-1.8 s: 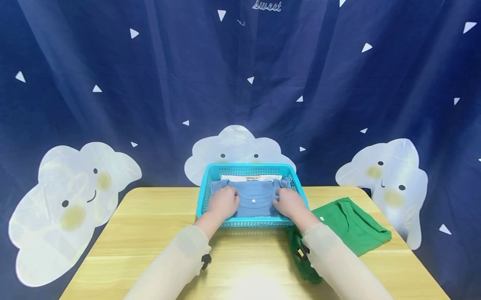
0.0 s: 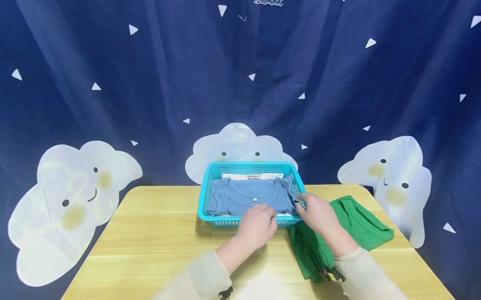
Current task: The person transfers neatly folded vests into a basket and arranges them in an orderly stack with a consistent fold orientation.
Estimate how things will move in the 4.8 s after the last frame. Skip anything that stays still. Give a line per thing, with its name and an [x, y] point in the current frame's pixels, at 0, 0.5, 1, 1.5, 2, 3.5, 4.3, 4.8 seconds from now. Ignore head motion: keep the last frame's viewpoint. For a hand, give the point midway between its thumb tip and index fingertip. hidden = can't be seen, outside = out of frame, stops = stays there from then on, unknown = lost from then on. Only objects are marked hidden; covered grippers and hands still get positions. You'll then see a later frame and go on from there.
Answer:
folded green vest: [343, 231] [343, 231] [343, 231] [343, 231] [343, 231] [338, 236] [336, 236] [333, 238]
left hand: [274, 219] [289, 226] [303, 236] [309, 241] [312, 249] [298, 240] [305, 241] [310, 248]
right hand: [297, 201] [313, 201] [330, 203] [340, 209] [345, 213] [357, 211] [356, 217] unknown

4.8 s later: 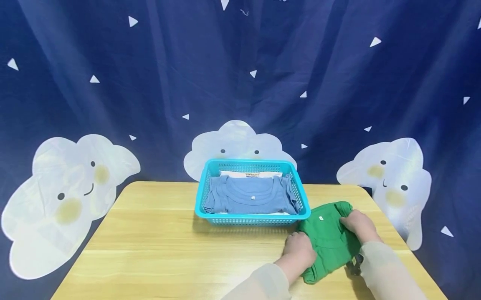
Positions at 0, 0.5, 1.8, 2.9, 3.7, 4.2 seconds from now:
folded green vest: [331, 239] [325, 240] [327, 243] [335, 225] [320, 205] [301, 194]

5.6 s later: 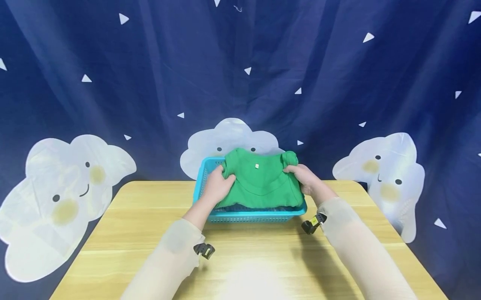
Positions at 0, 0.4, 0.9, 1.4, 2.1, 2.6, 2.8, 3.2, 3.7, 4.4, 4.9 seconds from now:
folded green vest: [259, 181] [254, 182] [251, 184] [251, 188] stops
left hand: [230, 173] [221, 173] [215, 175] [214, 175] [211, 174] [210, 174] [216, 175] [227, 182] [224, 186] stops
right hand: [282, 171] [277, 173] [278, 173] [279, 172] [286, 175] [287, 177] [281, 174] [269, 181] [270, 184] unknown

